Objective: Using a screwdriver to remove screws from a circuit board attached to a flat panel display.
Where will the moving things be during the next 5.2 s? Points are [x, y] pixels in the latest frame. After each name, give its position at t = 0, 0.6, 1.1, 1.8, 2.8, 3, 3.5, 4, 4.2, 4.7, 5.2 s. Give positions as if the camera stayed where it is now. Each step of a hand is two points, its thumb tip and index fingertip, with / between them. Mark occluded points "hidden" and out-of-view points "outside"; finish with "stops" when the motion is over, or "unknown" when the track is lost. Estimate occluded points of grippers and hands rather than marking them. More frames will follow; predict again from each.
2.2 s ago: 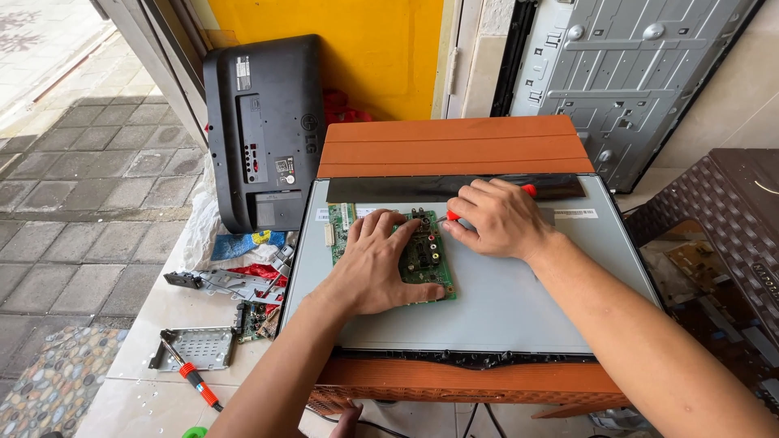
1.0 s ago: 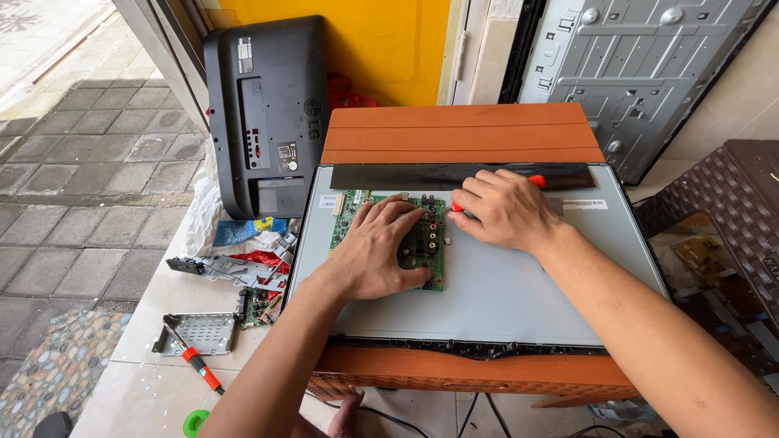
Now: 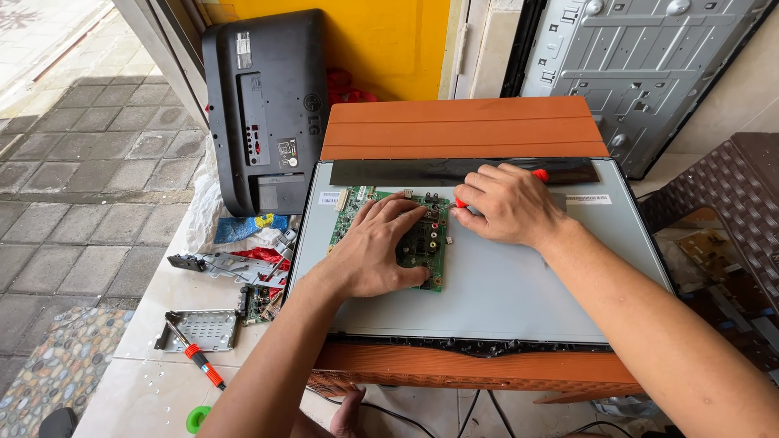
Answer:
left hand: [427, 276]/[424, 209] [426, 276]/[424, 209] [426, 274]/[424, 207] [415, 277]/[425, 210] [410, 275]/[423, 213] [412, 274]/[423, 213] [432, 272]/[423, 211] stops

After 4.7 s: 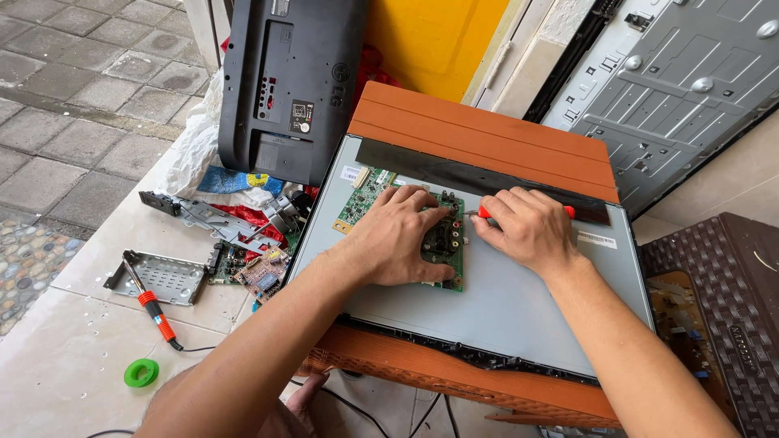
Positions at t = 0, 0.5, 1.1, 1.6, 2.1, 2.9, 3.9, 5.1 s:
large green circuit board: [419, 234] [419, 232] [416, 232] [416, 238] [404, 254] [404, 174] [419, 199] [416, 199]
red-handled screwdriver: [519, 212] [519, 212] [521, 208] [531, 198] [548, 192] [556, 185] [516, 211] [514, 219]
narrow green and gold circuit board: [363, 201] [364, 200] [370, 201] [376, 203] [380, 202] hidden [446, 155] [444, 154]
left hand: [451, 274]/[445, 212] [449, 273]/[445, 212] [434, 273]/[451, 216] [442, 286]/[436, 245] [438, 288]/[414, 271] [410, 170]/[406, 175] [437, 229]/[431, 200] [437, 228]/[437, 204]
right hand: [478, 214]/[486, 208] [478, 211]/[486, 208] [482, 210]/[490, 207] [500, 198]/[502, 192] [521, 186]/[526, 187] [526, 182]/[529, 180] [479, 212]/[484, 204] [479, 214]/[483, 213]

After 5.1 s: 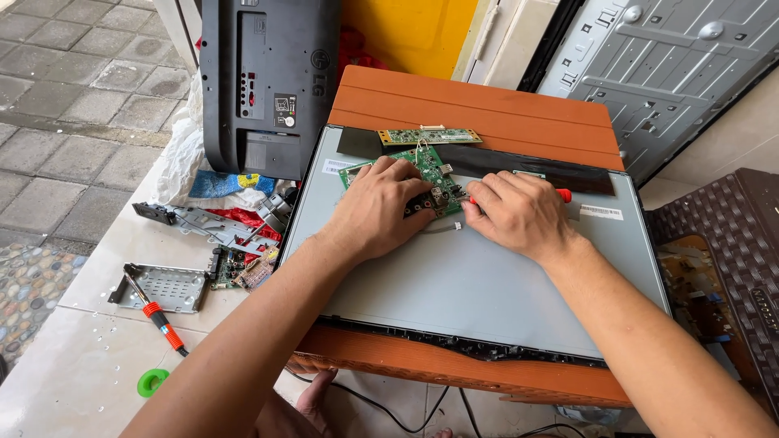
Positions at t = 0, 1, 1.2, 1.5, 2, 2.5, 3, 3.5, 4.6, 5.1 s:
narrow green and gold circuit board: [430, 136] [407, 134] [405, 136] [404, 134] [401, 136] [396, 135] stops

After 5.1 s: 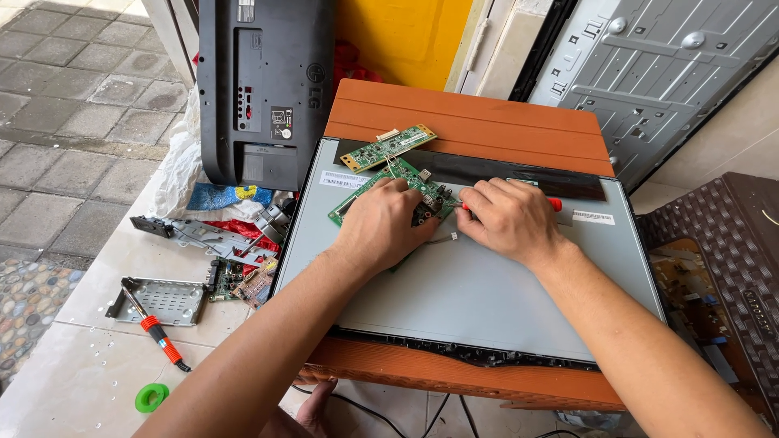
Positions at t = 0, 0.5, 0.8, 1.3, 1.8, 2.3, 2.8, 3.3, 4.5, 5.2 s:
large green circuit board: [396, 206] [395, 206] [396, 203] [395, 201] [397, 200] [396, 201] [396, 200] [397, 201] [408, 196] [406, 198]
narrow green and gold circuit board: [388, 147] [388, 147] [388, 147] [388, 147] [389, 147] [388, 147] [388, 146] [388, 147] [404, 149] [404, 149]

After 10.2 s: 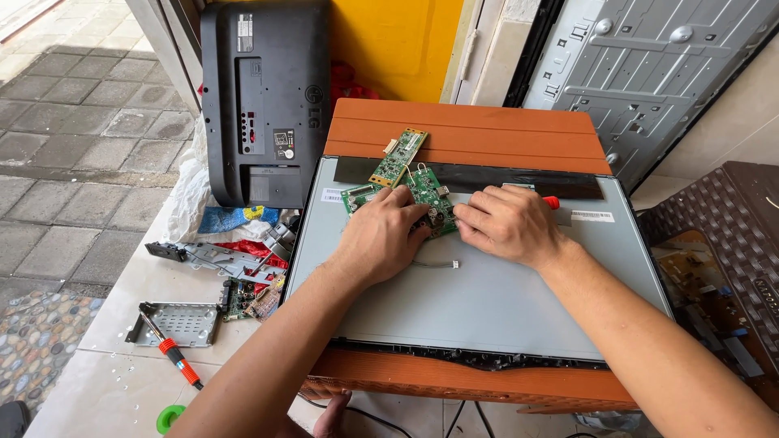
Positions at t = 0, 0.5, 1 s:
large green circuit board: [402, 209] [403, 210] [417, 207]
narrow green and gold circuit board: [399, 158] [399, 159] [425, 164]

